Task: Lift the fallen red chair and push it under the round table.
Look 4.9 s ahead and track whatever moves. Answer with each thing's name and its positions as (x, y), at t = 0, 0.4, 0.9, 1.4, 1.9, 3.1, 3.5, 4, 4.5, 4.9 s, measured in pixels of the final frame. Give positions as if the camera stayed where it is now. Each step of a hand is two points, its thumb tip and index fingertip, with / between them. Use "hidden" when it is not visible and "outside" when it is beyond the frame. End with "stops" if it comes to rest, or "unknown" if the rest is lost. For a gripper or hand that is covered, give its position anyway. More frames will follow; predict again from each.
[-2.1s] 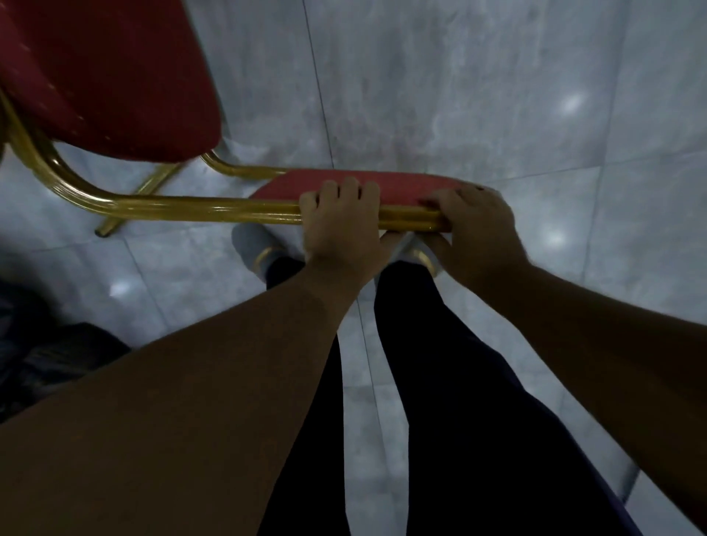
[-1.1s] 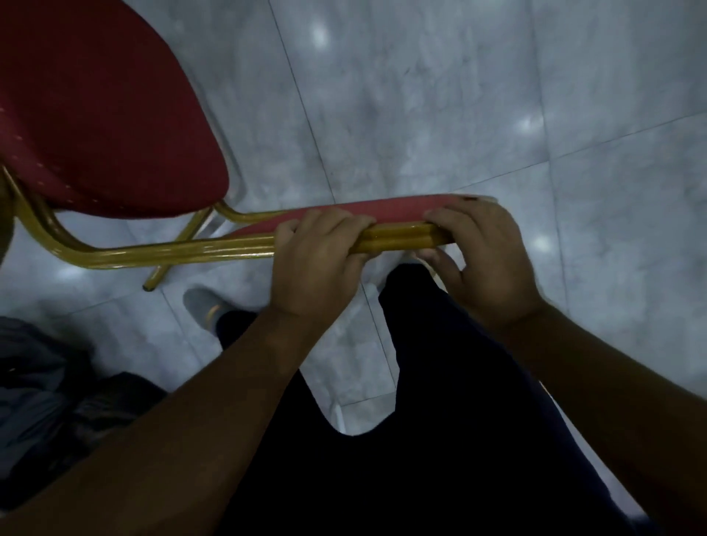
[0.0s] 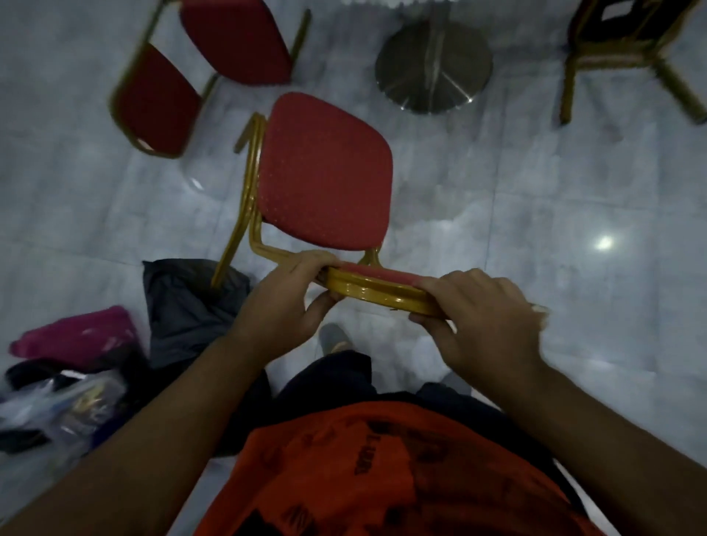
red chair with gold frame: (320, 210) (224, 207) (148, 180) (272, 128) (389, 61) outside outside outside outside outside
left hand: (341, 292)/(338, 261) (233, 293)/(235, 275) (207, 254)/(186, 239) (331, 224)/(301, 208) (424, 173)/(377, 158) (423, 62)/(406, 71) (417, 35)/(385, 41) (418, 10)/(386, 24) (419, 12)/(387, 26) outside/(398, 22)
right hand: (414, 308)/(422, 285) (303, 315)/(308, 281) (228, 268)/(283, 246) (366, 237)/(406, 224) (455, 174)/(487, 164) (447, 46)/(454, 80) (446, 35)/(469, 52) outside/(473, 30) outside/(466, 33) (466, 7)/(472, 34)

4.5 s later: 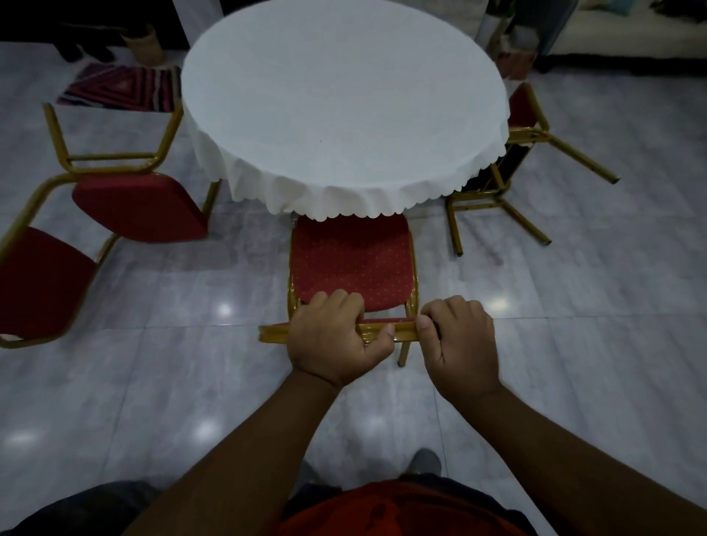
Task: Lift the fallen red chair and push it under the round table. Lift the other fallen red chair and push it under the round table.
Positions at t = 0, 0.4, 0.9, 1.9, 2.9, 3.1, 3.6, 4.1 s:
red chair with gold frame: (352, 279) (351, 282) (351, 293) stops
left hand: (386, 321)/(354, 325) (381, 306)/(364, 321) (599, 288)/(569, 273) outside outside outside/(702, 50) (656, 25)/(634, 29) (589, 43)/(575, 54)
right hand: (425, 311)/(426, 322) (428, 317)/(429, 320) (635, 307)/(631, 300) outside outside outside (666, 16)/(652, 18) (596, 26)/(582, 29)

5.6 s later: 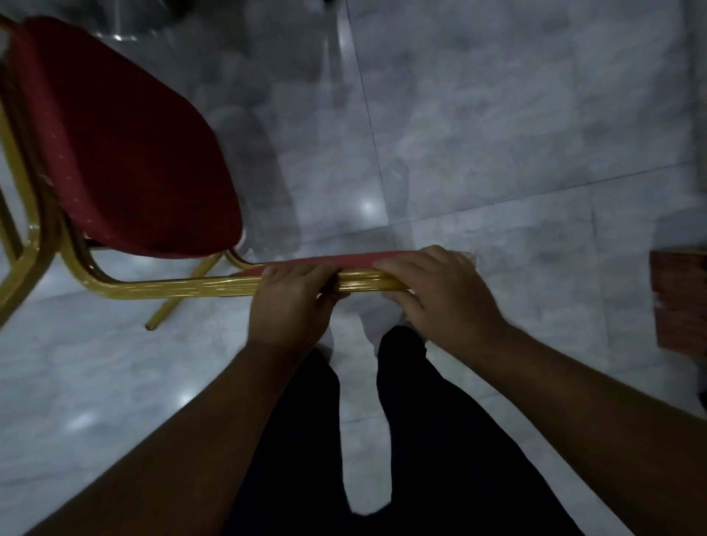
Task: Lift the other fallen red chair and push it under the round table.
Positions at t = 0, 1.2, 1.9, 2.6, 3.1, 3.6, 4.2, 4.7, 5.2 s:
red chair with gold frame: (155, 204) outside outside outside outside outside (10, 93) (19, 84) (12, 64)

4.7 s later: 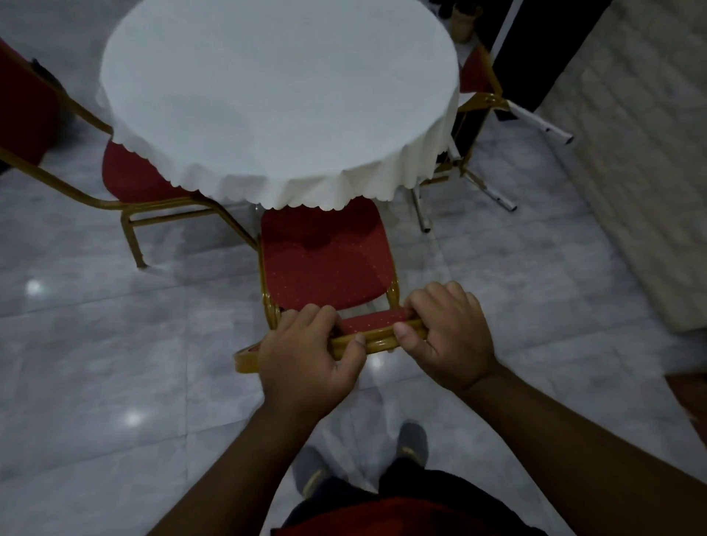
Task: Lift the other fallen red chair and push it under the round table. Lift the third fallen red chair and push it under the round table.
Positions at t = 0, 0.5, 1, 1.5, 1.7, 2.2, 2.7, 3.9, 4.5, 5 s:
red chair with gold frame: (329, 276) (346, 279) stops
left hand: (356, 332)/(338, 340) (535, 298)/(500, 284) outside/(702, 208) outside/(685, 134) outside/(684, 122) (689, 68)/(658, 73) (637, 10)/(611, 14) (498, 45)/(486, 52) (483, 55)/(476, 63) (490, 45)/(482, 46)
right hand: (397, 314)/(414, 318) (545, 321)/(542, 306) outside outside outside outside outside/(661, 1) (494, 41)/(477, 37) (482, 53)/(476, 58) (485, 40)/(481, 41)

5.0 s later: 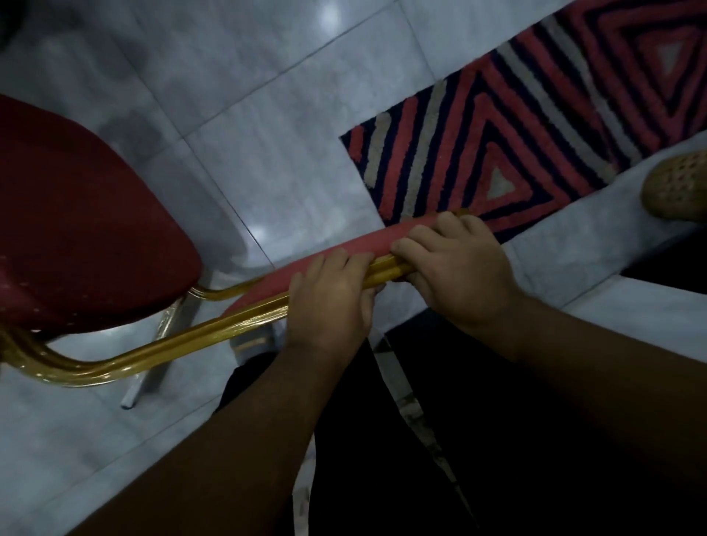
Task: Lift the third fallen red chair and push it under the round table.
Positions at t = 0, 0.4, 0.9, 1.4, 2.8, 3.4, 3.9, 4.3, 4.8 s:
red chair with white-wrapped legs: (116, 276) outside outside outside outside outside outside outside outside
left hand: (373, 289)/(371, 258) (174, 460)/(162, 405) unknown
right hand: (404, 264)/(403, 248) (273, 477)/(300, 377) unknown

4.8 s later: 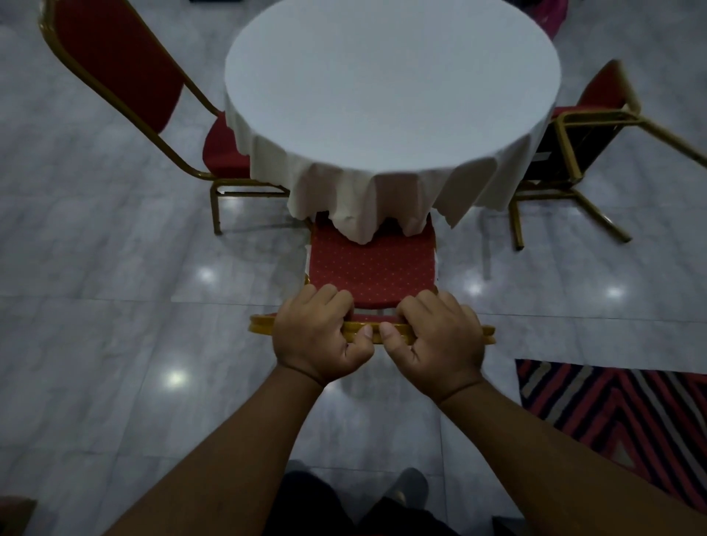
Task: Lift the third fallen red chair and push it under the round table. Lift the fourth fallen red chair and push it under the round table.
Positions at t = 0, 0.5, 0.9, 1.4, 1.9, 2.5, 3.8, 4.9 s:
red chair with white-wrapped legs: (372, 279) (362, 253) (354, 272) (354, 272) hidden hidden hidden hidden
left hand: (367, 319)/(340, 321) (372, 306)/(357, 318) (574, 293)/(557, 277) outside outside outside outside (619, 73)/(607, 83)
right hand: (387, 317)/(407, 323) (420, 325)/(426, 319) (627, 310)/(635, 307) outside outside outside outside (620, 68)/(607, 75)

